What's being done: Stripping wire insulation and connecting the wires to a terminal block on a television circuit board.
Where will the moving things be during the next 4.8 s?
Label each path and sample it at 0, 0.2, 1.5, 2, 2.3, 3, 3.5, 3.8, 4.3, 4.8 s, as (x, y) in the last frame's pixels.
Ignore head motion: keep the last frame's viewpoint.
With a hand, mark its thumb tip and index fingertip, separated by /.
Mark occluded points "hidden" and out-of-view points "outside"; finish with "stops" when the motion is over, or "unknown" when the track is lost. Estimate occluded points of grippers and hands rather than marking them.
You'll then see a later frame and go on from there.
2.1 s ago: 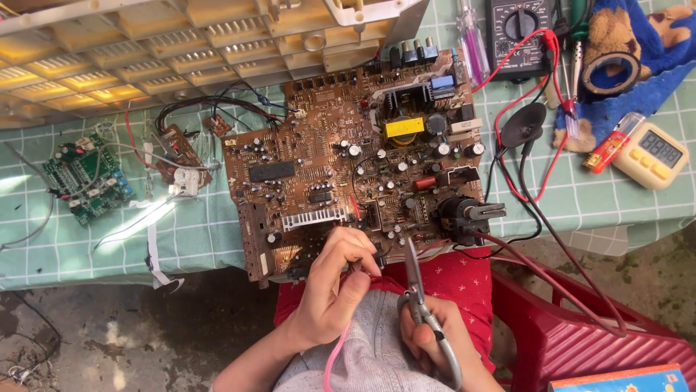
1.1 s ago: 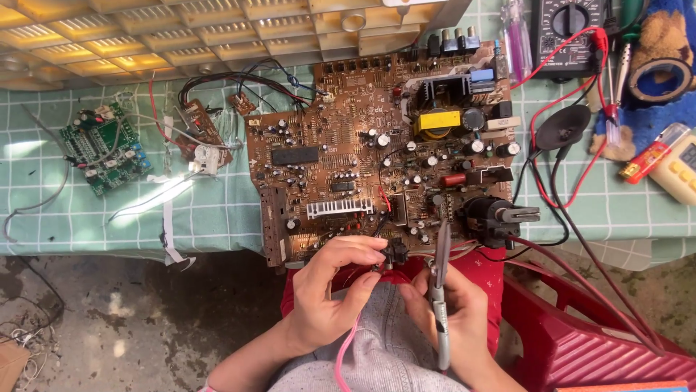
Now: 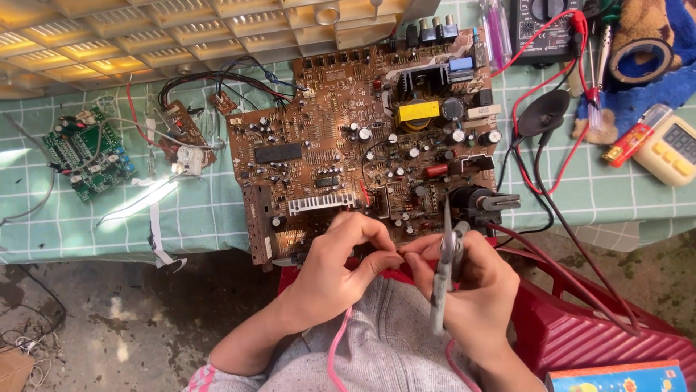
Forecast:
grey-handled scissors: (447, 259) (454, 250) (446, 254) (454, 271) (445, 270) (425, 275) (496, 261) (445, 297) (424, 312) (421, 290)
thin tan and red wires: (399, 254) (408, 251) (404, 254) (401, 253) (403, 254) (391, 263) (386, 254) (383, 252) (383, 248) (385, 245)
black suction cap with dark red cable: (543, 113) (543, 113) (543, 113) (543, 113) (543, 113) (543, 113) (547, 114) (539, 136) stops
left hand: (399, 258)/(389, 250) (401, 258)/(399, 250) (395, 258)/(394, 253) (394, 255)/(391, 252) (394, 258)/(392, 253) (388, 255)/(391, 253) (381, 253)/(381, 254) (377, 249)/(380, 248) stops
right hand: (405, 261)/(429, 264) (411, 256)/(428, 255) (406, 262)/(423, 263) (411, 264)/(427, 263) (408, 262)/(421, 258) (410, 273)/(414, 262) (446, 254)/(460, 248) (455, 346)/(423, 330) (418, 347)/(412, 326) (393, 319)/(440, 311)

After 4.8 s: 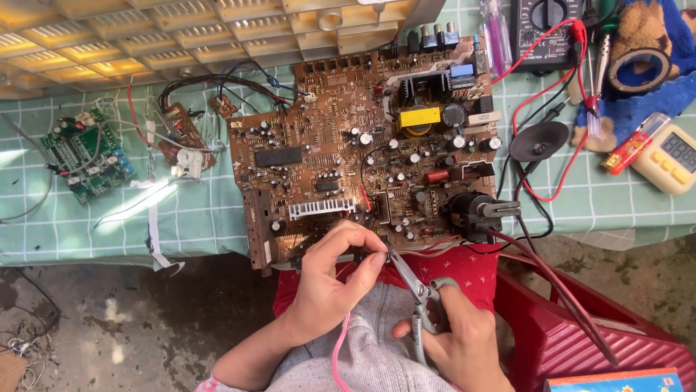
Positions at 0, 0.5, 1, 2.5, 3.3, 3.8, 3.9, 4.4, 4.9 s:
grey-handled scissors: (422, 297) (423, 293) (427, 290) (415, 313) (410, 306) (424, 303) (426, 308) (418, 302) (420, 294)
thin tan and red wires: (387, 253) (385, 252) (383, 252) (382, 254) (358, 262) (372, 253) (371, 254) (385, 254) (384, 258)
left hand: (378, 255)/(380, 254) (377, 254)/(378, 254) (375, 256)/(379, 254) (375, 256)/(377, 254) (402, 270)/(356, 268) (367, 257)/(384, 228) (366, 256)/(384, 240) (373, 256)/(377, 256) (378, 260)/(383, 255)
right hand: (393, 326)/(441, 318) (396, 317)/(446, 309) (400, 310)/(459, 312) (450, 346)/(430, 359) (396, 338)/(422, 338) (414, 335)/(422, 333) (410, 340)/(422, 332) (386, 333)/(433, 308) (389, 311)/(445, 315)

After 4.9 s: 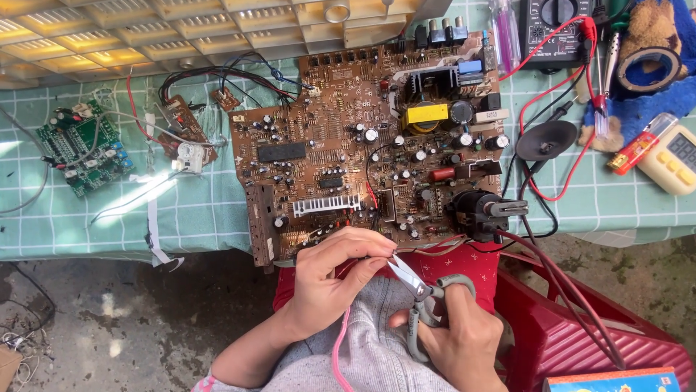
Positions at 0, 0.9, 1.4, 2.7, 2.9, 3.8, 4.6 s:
grey-handled scissors: (423, 293) (417, 299) (412, 301) (422, 293) (422, 293) (419, 305) (427, 312)
thin tan and red wires: (389, 257) (370, 272) (364, 259) (390, 253) stops
left hand: (383, 259)/(389, 254) (405, 284)/(382, 260) (408, 274)/(363, 264) (383, 255)/(389, 251) stops
right hand: (392, 310)/(447, 315) (387, 329)/(434, 331) (386, 335)/(430, 331) (388, 316)/(442, 315) (389, 315)/(442, 314) (394, 335)/(434, 330) (447, 347)/(444, 357)

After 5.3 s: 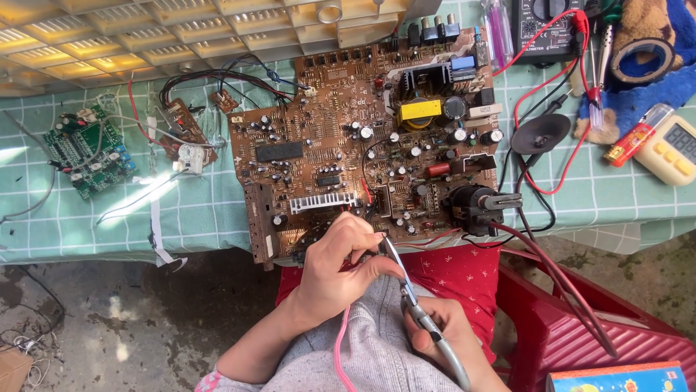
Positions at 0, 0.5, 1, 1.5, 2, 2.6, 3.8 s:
grey-handled scissors: (412, 303) (428, 298) (418, 286) (419, 277) (418, 281) (417, 299) (415, 311)
thin tan and red wires: (372, 250) (364, 258) (370, 262) (370, 261) (367, 266) (374, 252) (380, 254)
left hand: (400, 274)/(377, 245) (386, 258)/(381, 243) (364, 240)/(369, 234) (365, 244)/(374, 241) (368, 246)/(374, 243) (369, 248)/(377, 242) (376, 248)/(393, 238)
right hand: (422, 340)/(430, 337) (424, 329)/(431, 327) (384, 318)/(436, 299) (385, 301)/(444, 289) (388, 299)/(447, 306) (402, 334)/(410, 315) (434, 353)/(417, 345)

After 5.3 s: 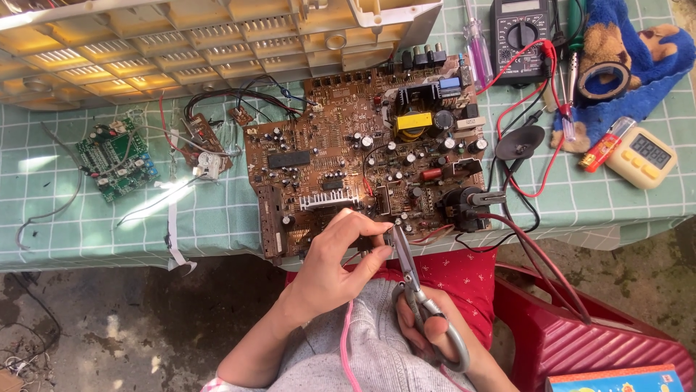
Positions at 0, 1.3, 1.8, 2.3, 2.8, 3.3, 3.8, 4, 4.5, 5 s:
grey-handled scissors: (415, 294) (411, 292) (420, 289) (414, 286) (415, 286) (425, 279) (425, 276) (426, 274) (424, 276) (426, 291)
thin tan and red wires: (381, 240) (361, 250) (365, 250) (377, 238) (382, 239) (386, 231) stops
left hand: (388, 249)/(391, 231) (401, 261)/(357, 251) (400, 257)/(375, 250) (374, 237)/(396, 227) (379, 238)/(399, 231) (381, 222)/(392, 210) (386, 225)/(394, 212) (387, 225)/(395, 212) (389, 225)/(394, 214) (391, 236)/(391, 221)
right hand: (440, 323)/(414, 323) (438, 320)/(414, 327) (430, 308)/(415, 318) (389, 321)/(425, 299) (390, 318)/(421, 297) (399, 307)/(442, 295) (400, 301)/(448, 294) (400, 302)/(446, 294) (401, 301)/(438, 288) (401, 317)/(428, 317)

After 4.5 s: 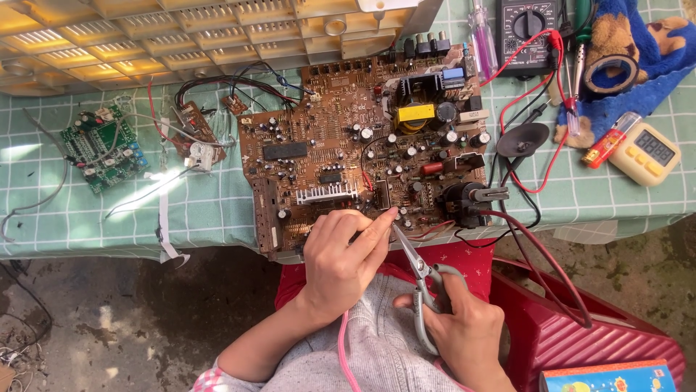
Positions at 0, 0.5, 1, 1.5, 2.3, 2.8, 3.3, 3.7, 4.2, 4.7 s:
grey-handled scissors: (422, 273) (424, 288) (411, 287) (409, 285) (424, 285) (419, 296) (419, 302) (409, 320) (407, 326) (414, 295)
thin tan and red wires: (389, 226) (390, 229) (362, 246) (363, 245) (371, 253) (373, 251) (362, 264) stops
left hand: (388, 222)/(394, 211) (391, 234)/(391, 218) (399, 256)/(368, 237) (401, 252)/(364, 243) (370, 231)/(382, 223) (377, 246)/(378, 244) (288, 278)/(313, 274) (372, 294)/(381, 265) (325, 297)/(322, 268) (341, 245)/(337, 232)
right hand: (398, 298)/(436, 285) (398, 314)/(426, 315) (392, 321)/(409, 313) (387, 315)/(408, 313) (421, 313)/(418, 311) (418, 327)/(411, 312) (396, 338)/(435, 316) (410, 360)/(424, 326) (408, 371)/(422, 328) (401, 337)/(405, 306)

